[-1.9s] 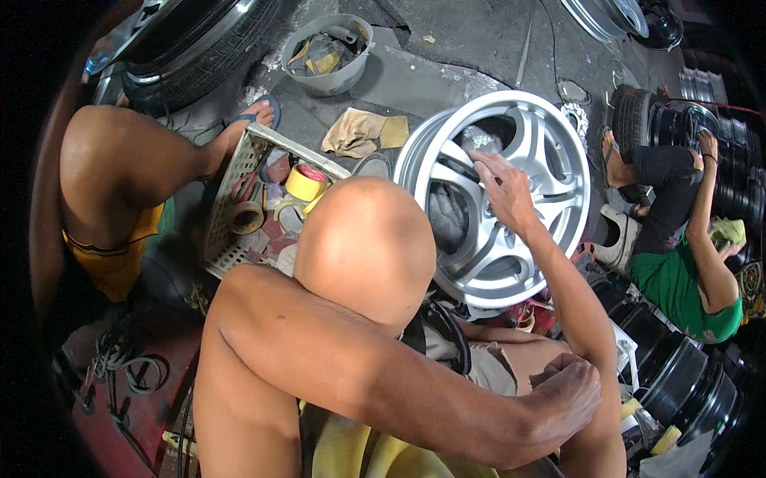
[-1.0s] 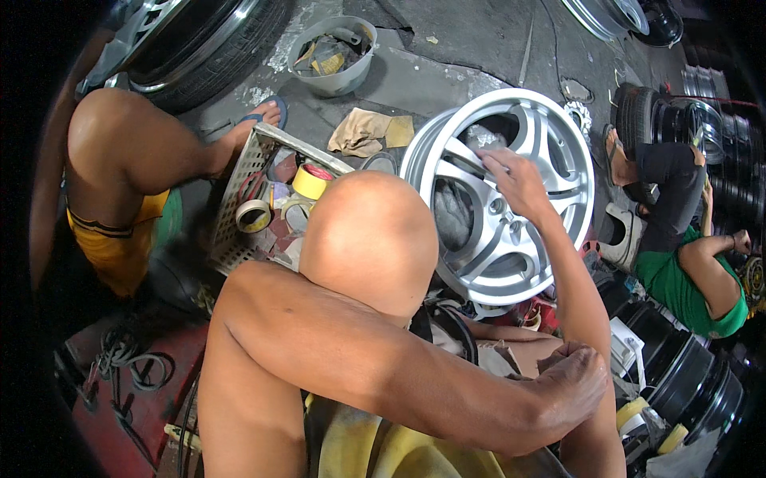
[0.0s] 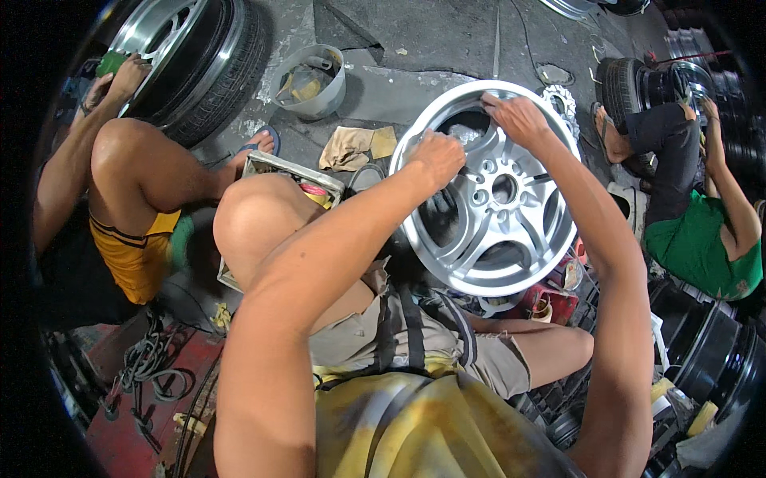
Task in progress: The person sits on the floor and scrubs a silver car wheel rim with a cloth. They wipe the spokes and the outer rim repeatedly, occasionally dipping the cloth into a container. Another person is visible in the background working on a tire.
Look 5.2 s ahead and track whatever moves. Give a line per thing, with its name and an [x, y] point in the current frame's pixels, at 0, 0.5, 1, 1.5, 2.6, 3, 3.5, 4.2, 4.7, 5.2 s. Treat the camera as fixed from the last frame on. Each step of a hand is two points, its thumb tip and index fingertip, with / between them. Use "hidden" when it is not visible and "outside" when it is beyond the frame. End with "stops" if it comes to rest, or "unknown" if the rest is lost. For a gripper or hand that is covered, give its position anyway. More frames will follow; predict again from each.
silver five-spoke wheel rim: [491, 189] [489, 188] [492, 188] [474, 185] [478, 187] [480, 189] [484, 187] stops
small tan cloth: [461, 145] [415, 159] [470, 132] [476, 89] [450, 74] [450, 76] [457, 80] [463, 81] [463, 80] [480, 79]
small gray sandpaper piece: [486, 103] [485, 101] [501, 169] [506, 143] [501, 133] [502, 132] [560, 152] [554, 156] [517, 120] [511, 145]
left hand: [448, 161]/[448, 155] [446, 166]/[445, 159] [472, 141]/[458, 127] [474, 97]/[463, 93] [456, 96]/[435, 78] [457, 97]/[437, 80] [463, 99]/[442, 84] [467, 101]/[450, 87] [473, 98]/[449, 86] [471, 90]/[483, 71]
right hand: [497, 122]/[500, 117] [495, 111]/[494, 107] [509, 170]/[502, 170] [509, 143]/[509, 134] [504, 121]/[499, 122] [504, 120]/[497, 124] [550, 166]/[549, 164] [552, 159]/[550, 160] [514, 123]/[514, 112] [513, 147]/[516, 135]

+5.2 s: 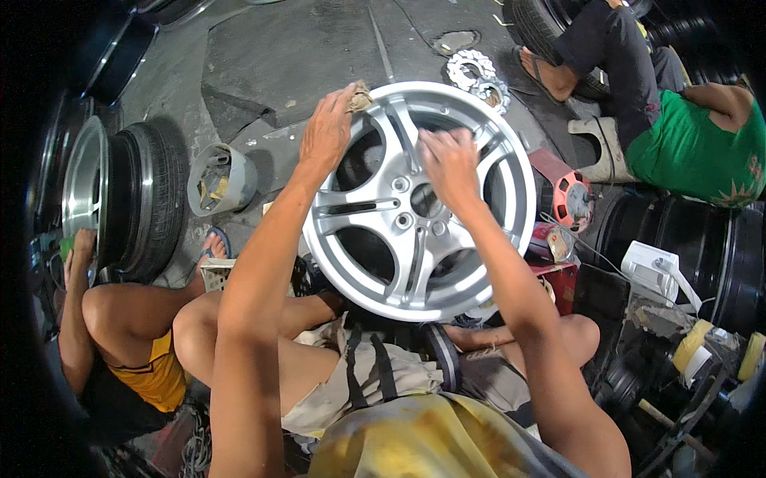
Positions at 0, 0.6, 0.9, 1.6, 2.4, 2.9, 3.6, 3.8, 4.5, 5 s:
silver five-spoke wheel rim: [419, 202] [409, 199] [408, 198] [412, 200] [407, 198] [410, 197] [414, 199] [410, 198] [409, 195] [400, 189]
small tan cloth: [358, 98] [479, 134] [444, 142] [423, 142] [420, 157] [421, 159] [452, 172] [462, 205] [464, 183] [448, 198]
small gray sandpaper piece: [424, 146] [511, 184] [470, 205] [475, 188] [484, 170] [481, 183] [479, 203] [499, 220] [561, 269] [567, 244]
left hand: [355, 114]/[357, 88] [474, 139]/[464, 137] [445, 140]/[440, 139] [418, 137]/[433, 129] [410, 154]/[423, 142] [417, 157]/[427, 143] [439, 167]/[470, 150] [451, 194]/[472, 189] [465, 165]/[468, 152] [449, 179]/[450, 172]
right hand: [426, 147]/[425, 132] [509, 195]/[507, 191] [470, 207]/[474, 192] [478, 187]/[480, 181] [487, 172]/[484, 167] [481, 185]/[479, 178] [484, 211]/[483, 204] [503, 231]/[498, 225] [572, 277]/[568, 274] [562, 268]/[562, 265]

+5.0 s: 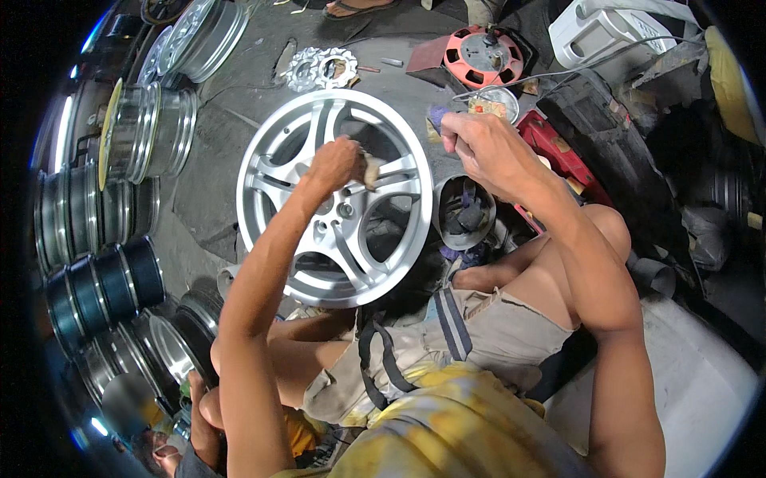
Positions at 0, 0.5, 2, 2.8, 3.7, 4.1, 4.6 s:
small tan cloth: [369, 170] [314, 219] [208, 241] [291, 249] [263, 218] [278, 236] [282, 240]
small gray sandpaper piece: [438, 118] [434, 152] [424, 167] [441, 201] [408, 167] [410, 190] [351, 137]
left hand: [351, 159]/[350, 152] [306, 209]/[311, 204] [192, 227]/[197, 230] [291, 219]/[294, 215] [274, 215]/[265, 219] [275, 229]/[274, 222] [276, 234]/[276, 222]
right hand: [463, 143]/[459, 140] [437, 157]/[436, 141] [424, 182]/[423, 171] [441, 186]/[443, 189] [398, 170]/[402, 167] [392, 173]/[402, 171] [350, 138]/[354, 135]

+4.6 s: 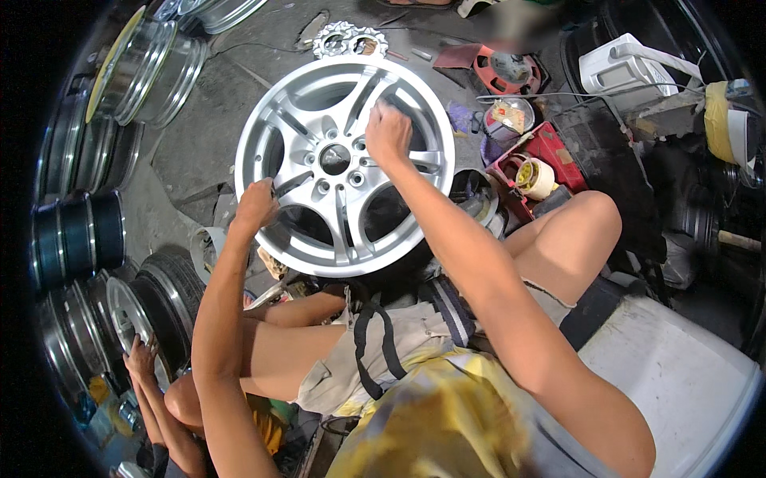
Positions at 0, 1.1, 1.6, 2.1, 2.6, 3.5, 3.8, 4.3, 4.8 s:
small tan cloth: [274, 206] [174, 212] [168, 243] [168, 246] [174, 235] hidden hidden hidden hidden
small gray sandpaper piece: [378, 110] [430, 161] [414, 171] [437, 171] [369, 225] [410, 134] [359, 186] [336, 209] [346, 220]
left hand: [270, 197]/[270, 186] [184, 161]/[194, 137] [165, 198]/[178, 174] [165, 204]/[181, 178] [176, 193]/[192, 170] [169, 206]/[184, 198] [148, 217]/[162, 208] [147, 237]/[158, 224] [147, 238]/[157, 228]
right hand: [379, 110]/[380, 110] [437, 159]/[437, 156] [412, 178]/[422, 166] [433, 176]/[435, 159] [385, 214]/[375, 214] [401, 140]/[410, 126] [365, 187]/[358, 182] [344, 222]/[346, 215] [354, 232]/[357, 225]

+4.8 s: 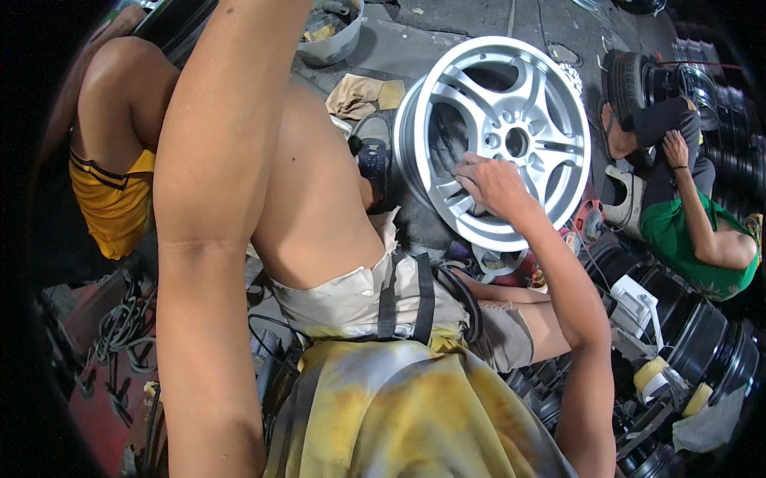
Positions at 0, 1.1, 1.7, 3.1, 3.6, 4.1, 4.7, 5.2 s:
small tan cloth: hidden hidden hidden [443, 50] [473, 51] [519, 57] [500, 27] [523, 40]
small gray sandpaper piece: [458, 170] [444, 162] [477, 112] [473, 209] [447, 213] [455, 216] [428, 189] [430, 190]
left hand: outside outside outside [482, 57]/[470, 55] [464, 129]/[468, 122] [552, 52]/[550, 54] [540, 8]/[540, 14] [554, 16]/[551, 22]
right hand: [455, 184]/[456, 181] [444, 180]/[452, 181] [482, 131]/[467, 122] [479, 214]/[474, 208] [461, 232]/[456, 222] [456, 218]/[450, 211] [441, 195]/[436, 187] [437, 200]/[437, 195]

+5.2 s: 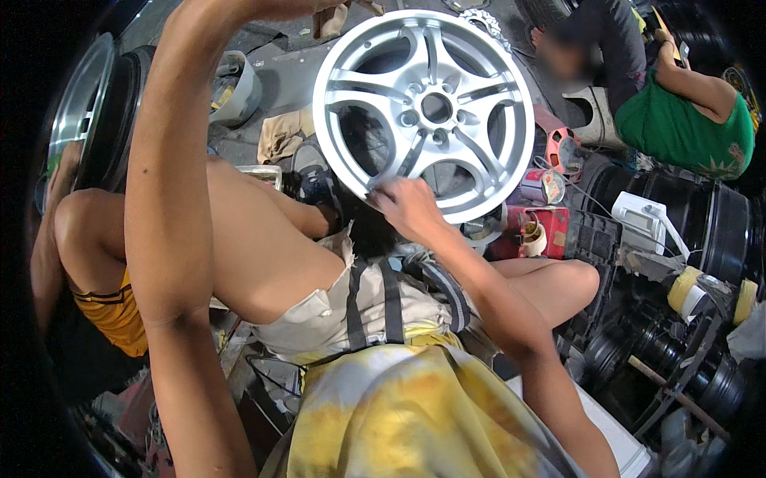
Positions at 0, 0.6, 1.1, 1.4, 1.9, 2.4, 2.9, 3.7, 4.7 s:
small tan cloth: [334, 20] [317, 21] [311, 24] [318, 24] hidden hidden hidden [318, 31] [375, 44]
small gray sandpaper piece: [375, 191] [474, 198] [452, 195] [450, 195] [432, 210] [428, 198] [447, 202] [471, 198] [448, 215]
left hand: outside outside outside outside outside outside outside outside [379, 19]/[388, 26]
right hand: [385, 198]/[384, 193] [467, 211]/[472, 210] [451, 204]/[451, 206] [436, 204]/[436, 202] [445, 213]/[448, 212] [425, 201]/[422, 198] [434, 211]/[432, 208] [462, 204]/[461, 201] [457, 223]/[454, 214]

